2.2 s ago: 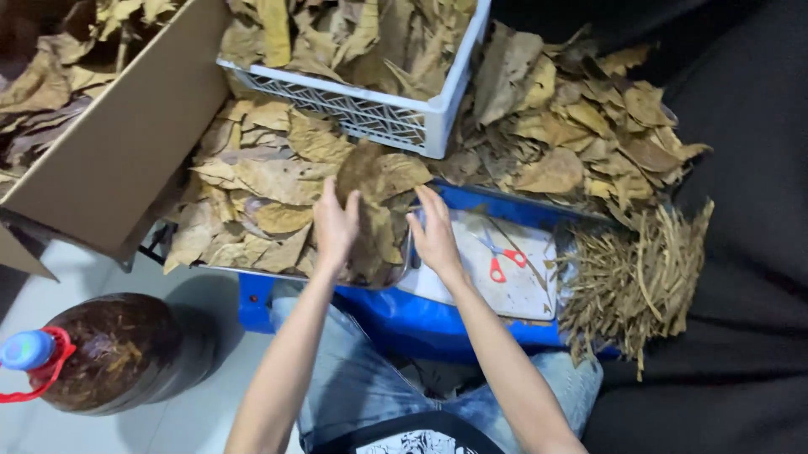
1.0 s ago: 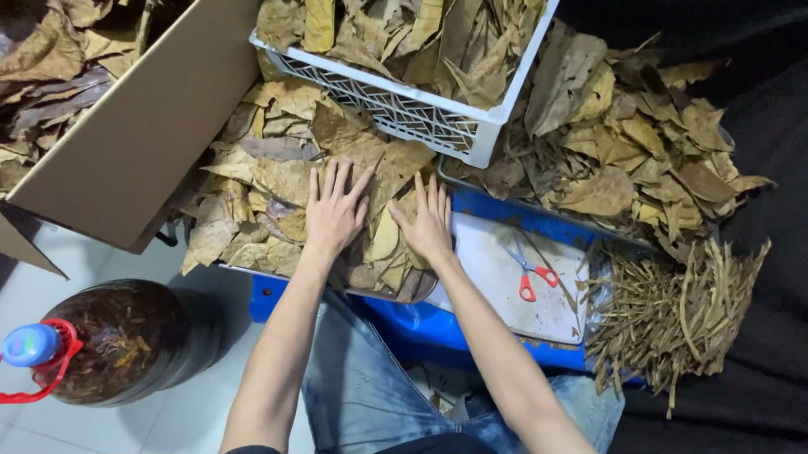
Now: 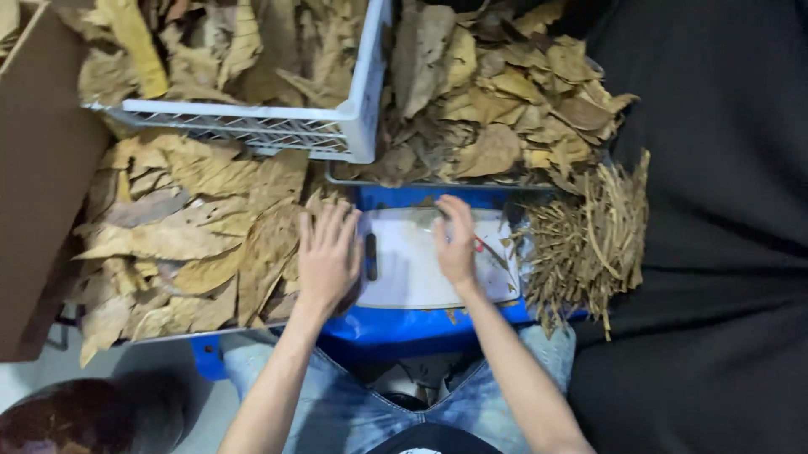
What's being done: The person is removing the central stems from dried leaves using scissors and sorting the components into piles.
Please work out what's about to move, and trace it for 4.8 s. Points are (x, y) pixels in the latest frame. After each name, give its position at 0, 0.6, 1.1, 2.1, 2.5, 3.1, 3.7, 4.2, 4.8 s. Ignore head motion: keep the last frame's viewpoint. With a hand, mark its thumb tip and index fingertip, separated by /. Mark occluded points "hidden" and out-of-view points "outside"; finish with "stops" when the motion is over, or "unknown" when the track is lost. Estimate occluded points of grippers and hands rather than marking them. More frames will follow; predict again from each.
red-handled scissors: (477, 245) (477, 245) (477, 245) (477, 245) (477, 245) (477, 245) (477, 245) (461, 240) (453, 268)
small rounded brown leaf: (487, 151) (484, 147) (507, 188) (411, 241) (405, 242) (408, 242) (415, 242) (409, 253) (403, 254)
thin leaf stem: (496, 257) (496, 257) (496, 257) (465, 222) (470, 224) hidden hidden hidden hidden
left hand: (357, 239)/(358, 212) (440, 208)/(446, 170) (410, 235)/(417, 210) (422, 283)/(426, 257) (445, 283)/(454, 260) (443, 284)/(450, 262) (416, 274)/(418, 253) stops
right hand: (437, 220)/(434, 204) (494, 156)/(517, 121) (534, 172)/(532, 162) (480, 240)/(478, 226) (473, 251)/(472, 239) (605, 227)/(606, 211) (490, 240)/(484, 231) (459, 254)/(468, 238) (458, 284)/(457, 276)

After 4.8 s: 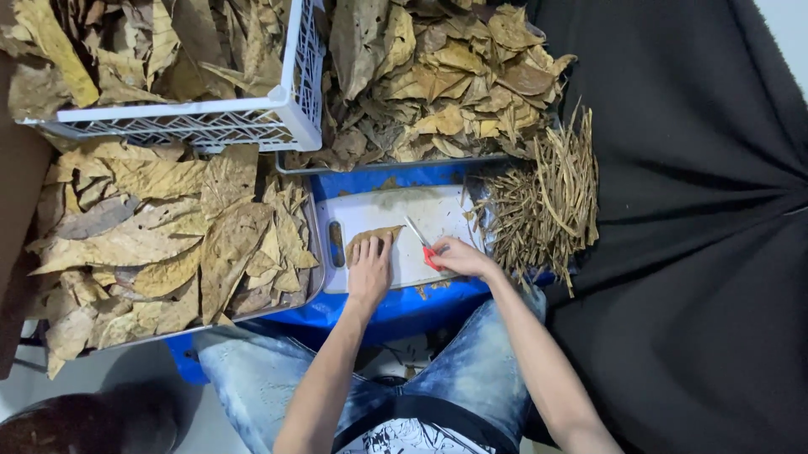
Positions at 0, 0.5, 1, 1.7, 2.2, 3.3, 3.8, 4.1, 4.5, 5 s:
red-handled scissors: (424, 246) (408, 242) (413, 245) (429, 247) (423, 256) (419, 251) stops
small rounded brown leaf: (375, 237) (373, 238) (372, 239) (376, 222) (375, 220) (379, 218) (379, 218) (382, 221) stops
left hand: (386, 259)/(386, 233) (384, 262)/(387, 234) (382, 262)/(387, 234) (399, 266)/(388, 237) (400, 269)/(393, 239) stops
right hand: (431, 262)/(431, 254) (411, 259)/(418, 249) (418, 262)/(424, 249) (437, 262)/(436, 253) (431, 270)/(433, 262) (428, 268)/(431, 254) stops

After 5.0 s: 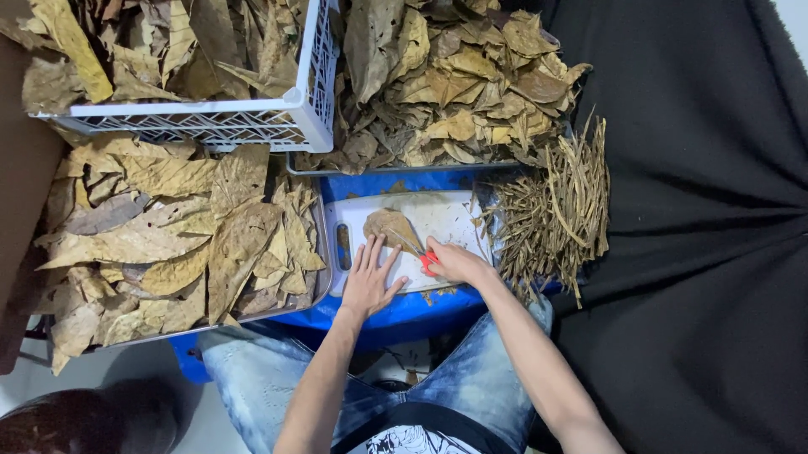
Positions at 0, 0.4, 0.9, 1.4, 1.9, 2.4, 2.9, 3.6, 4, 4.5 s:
red-handled scissors: (423, 256) (421, 255) (419, 253) (420, 253) (418, 251) (415, 252) (415, 250) (429, 245) (429, 248) (426, 238)
small rounded brown leaf: (391, 230) (393, 230) (396, 231) (399, 233) (400, 236) (401, 241) stops
pointed brown leaf piece: hidden hidden hidden hidden hidden hidden hidden (419, 230) (419, 226) (429, 205)
right hand: (430, 269)/(434, 257) (427, 269)/(433, 255) (425, 269)/(430, 254) (429, 267)/(432, 253) (425, 266)/(429, 251) (422, 265)/(426, 249) (423, 263)/(426, 246) (432, 251)/(434, 230) (434, 250)/(432, 236) (445, 217)/(446, 213)

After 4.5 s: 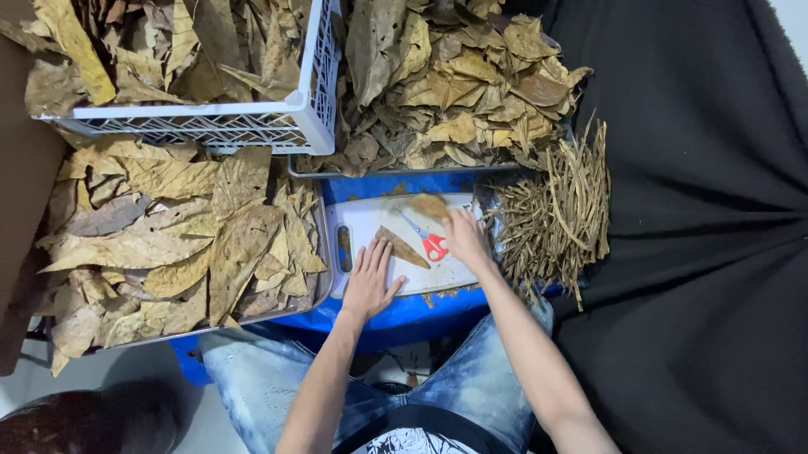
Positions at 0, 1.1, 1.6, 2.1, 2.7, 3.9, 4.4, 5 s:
red-handled scissors: (427, 240) (438, 252) (436, 260) (435, 256) (432, 255) (429, 255) (427, 252) (423, 251)
small rounded brown leaf: (400, 247) (381, 236) (380, 235) (381, 234) (381, 233) (386, 233) stops
right hand: (445, 219)/(446, 215) (446, 271)/(450, 264) (444, 274)/(445, 268) (446, 268)/(447, 262) (440, 269)/(444, 257) (438, 270)/(439, 253) (436, 266)/(436, 252) (431, 265)/(432, 250)

